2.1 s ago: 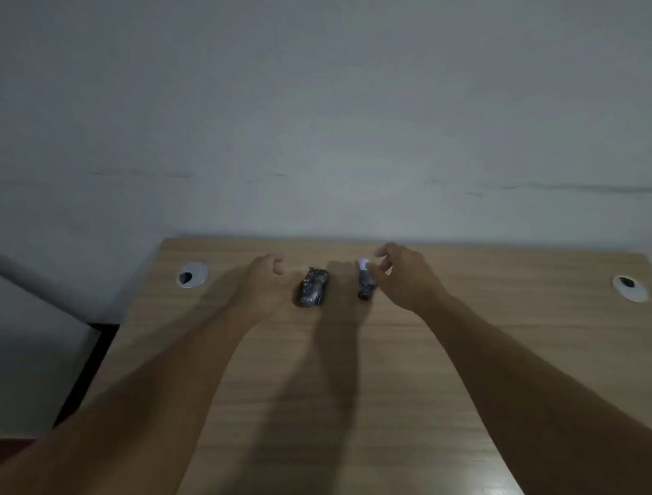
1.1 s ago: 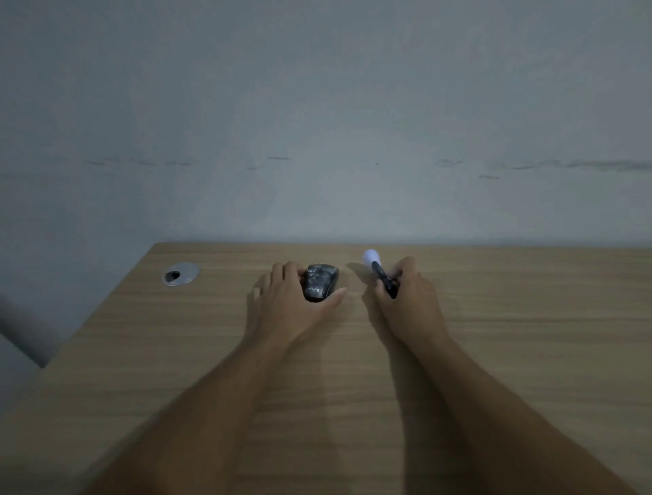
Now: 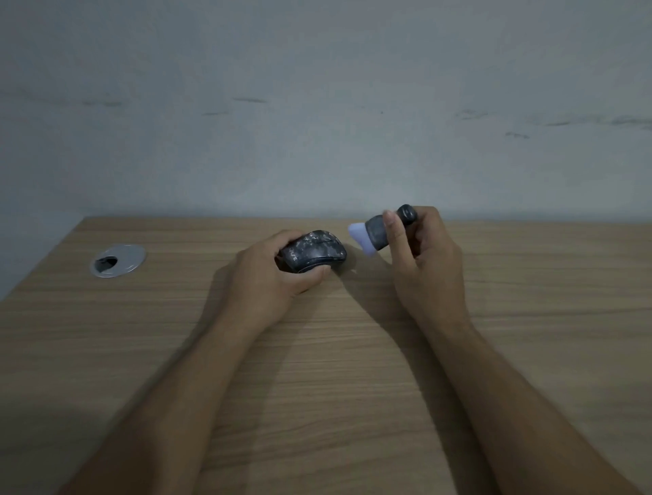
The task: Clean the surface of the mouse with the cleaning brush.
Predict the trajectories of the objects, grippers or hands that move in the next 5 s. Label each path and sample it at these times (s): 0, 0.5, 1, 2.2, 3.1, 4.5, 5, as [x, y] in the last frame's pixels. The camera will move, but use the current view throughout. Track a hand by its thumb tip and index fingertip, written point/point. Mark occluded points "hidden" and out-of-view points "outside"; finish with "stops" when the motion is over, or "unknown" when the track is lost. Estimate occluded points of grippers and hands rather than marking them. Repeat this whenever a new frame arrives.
black computer mouse: [312, 251] [314, 247] [319, 251] [327, 247] [324, 243] [332, 246] [336, 242]
cleaning brush with black handle and pale bristles: [381, 230] [371, 238] [377, 224] [389, 221] [366, 227] [357, 226] [382, 228]
left hand: [327, 270]/[316, 244] [329, 265]/[316, 234] [332, 271]/[320, 237] [343, 266]/[328, 232] [339, 262]/[326, 228] [337, 270]/[333, 228] [341, 269]/[337, 224]
right hand: [395, 219]/[396, 229] [377, 225]/[385, 233] [390, 211]/[394, 223] [401, 214]/[406, 224] [380, 214]/[386, 226] [365, 219]/[371, 222] [388, 217]/[392, 223]

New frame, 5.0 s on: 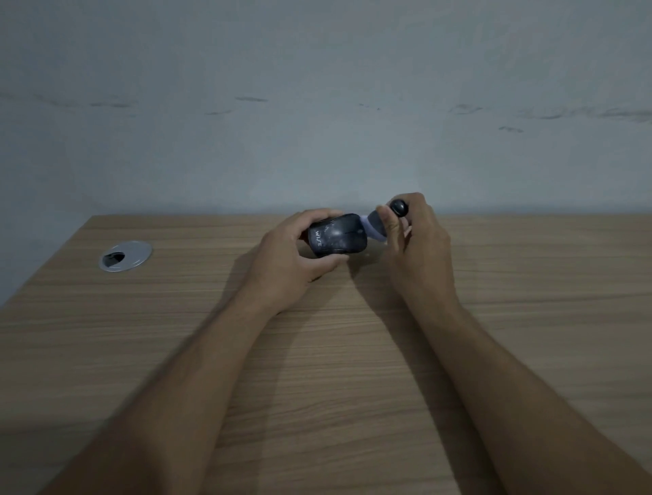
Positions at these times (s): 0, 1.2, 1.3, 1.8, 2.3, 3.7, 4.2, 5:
black computer mouse: [337, 235] [332, 224] [336, 223] [332, 225] [333, 227] [322, 231] [318, 225] [317, 226]
cleaning brush with black handle and pale bristles: [381, 220] [390, 222] [403, 220] [400, 217] [380, 215] [344, 227] [357, 229] [339, 232]
left hand: [342, 259]/[337, 216] [343, 245]/[329, 207] [345, 248]/[332, 207] [340, 249]/[330, 208] [339, 250]/[330, 212] [330, 253]/[325, 212] [328, 247]/[319, 211] [339, 245]/[318, 221]
right hand: [387, 208]/[391, 214] [400, 217]/[401, 220] [416, 213]/[415, 219] [410, 204]/[412, 208] [395, 206]/[396, 211] [356, 223]/[359, 216] [367, 223]/[369, 223] [349, 231]/[352, 225]

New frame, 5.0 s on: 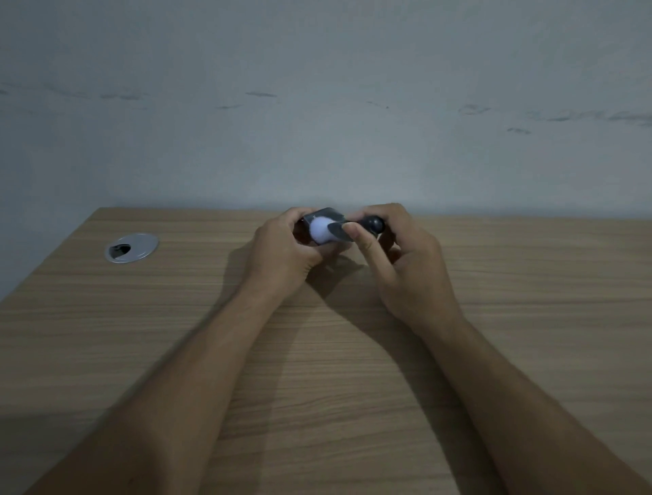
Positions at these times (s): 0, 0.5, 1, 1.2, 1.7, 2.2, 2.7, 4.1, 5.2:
black computer mouse: [323, 223] [321, 223] [342, 234] [344, 234] [348, 233] [345, 234] [342, 236] [345, 236] [342, 226]
cleaning brush with black handle and pale bristles: [345, 229] [329, 235] [364, 219] [387, 215] [396, 218] [391, 219] [371, 220] [370, 217] [357, 203]
left hand: [345, 242]/[323, 218] [344, 246]/[328, 217] [311, 261]/[341, 208] [335, 257]/[347, 205] [345, 251]/[352, 200] [342, 253]/[347, 198] [329, 262]/[346, 207] [336, 259]/[341, 212] [342, 256]/[332, 233]
right hand: [355, 228]/[359, 222] [341, 235]/[343, 227] [378, 210]/[380, 210] [396, 207]/[397, 208] [409, 208]/[407, 213] [404, 206]/[402, 216] [384, 209]/[385, 217] [386, 211]/[388, 209] [371, 213]/[374, 199]

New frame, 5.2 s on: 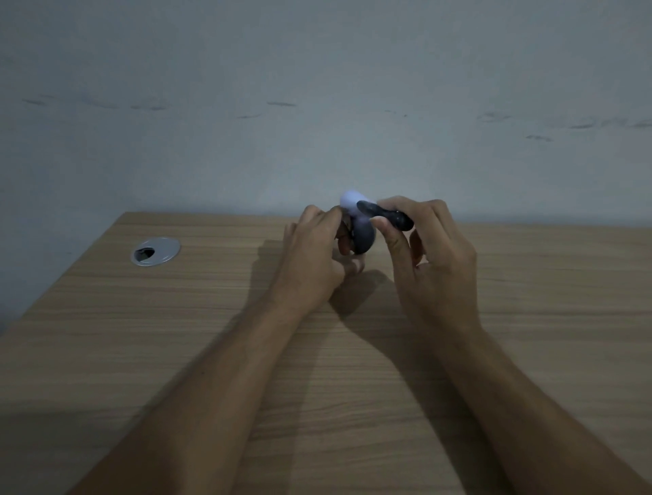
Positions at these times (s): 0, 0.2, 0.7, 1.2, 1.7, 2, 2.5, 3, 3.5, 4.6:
black computer mouse: [359, 232] [351, 219] [369, 231] [361, 228] [355, 226] [343, 225] [353, 230] [353, 235] [358, 229] [347, 228]
cleaning brush with black handle and pale bristles: [375, 210] [365, 239] [418, 224] [408, 223] [410, 221] [381, 228] [370, 232] [392, 224] [407, 217] [388, 228]
left hand: [358, 262]/[349, 239] [359, 255]/[349, 203] [374, 257]/[366, 214] [367, 251]/[356, 210] [366, 251]/[344, 216] [360, 249]/[337, 216] [348, 255]/[354, 219] [350, 255]/[356, 215] [373, 250]/[356, 212] [364, 245]/[355, 223]
right hand: [390, 220]/[393, 206] [377, 230]/[386, 227] [432, 216]/[428, 220] [421, 209]/[418, 220] [422, 213]/[419, 218] [394, 219]/[397, 221] [387, 223]/[388, 222] [410, 215]/[406, 218] [426, 212]/[418, 217] [404, 222]/[403, 221]

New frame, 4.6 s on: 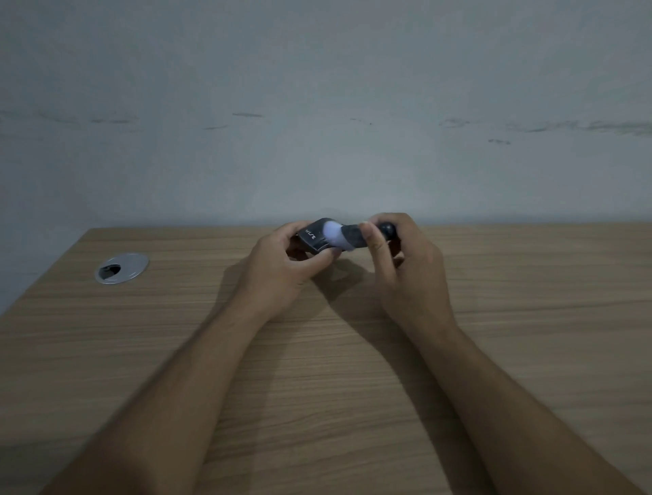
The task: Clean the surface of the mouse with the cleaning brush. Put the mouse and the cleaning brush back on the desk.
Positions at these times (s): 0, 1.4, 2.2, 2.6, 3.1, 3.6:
black computer mouse: [319, 236] [325, 242] [325, 232] [335, 240] [319, 237] [321, 247]
cleaning brush with black handle and pale bristles: [358, 235] [344, 235] [367, 239] [381, 225] [366, 239] [363, 235]
left hand: [336, 252]/[326, 230] [324, 272]/[323, 224] [333, 257]/[323, 216] [329, 265]/[329, 225] [329, 264]/[309, 228] [330, 269]/[311, 238]
right hand: [372, 228]/[372, 227] [355, 228]/[363, 227] [378, 224]/[380, 231] [393, 221]/[389, 222] [382, 226]/[378, 237] [378, 231]/[376, 231]

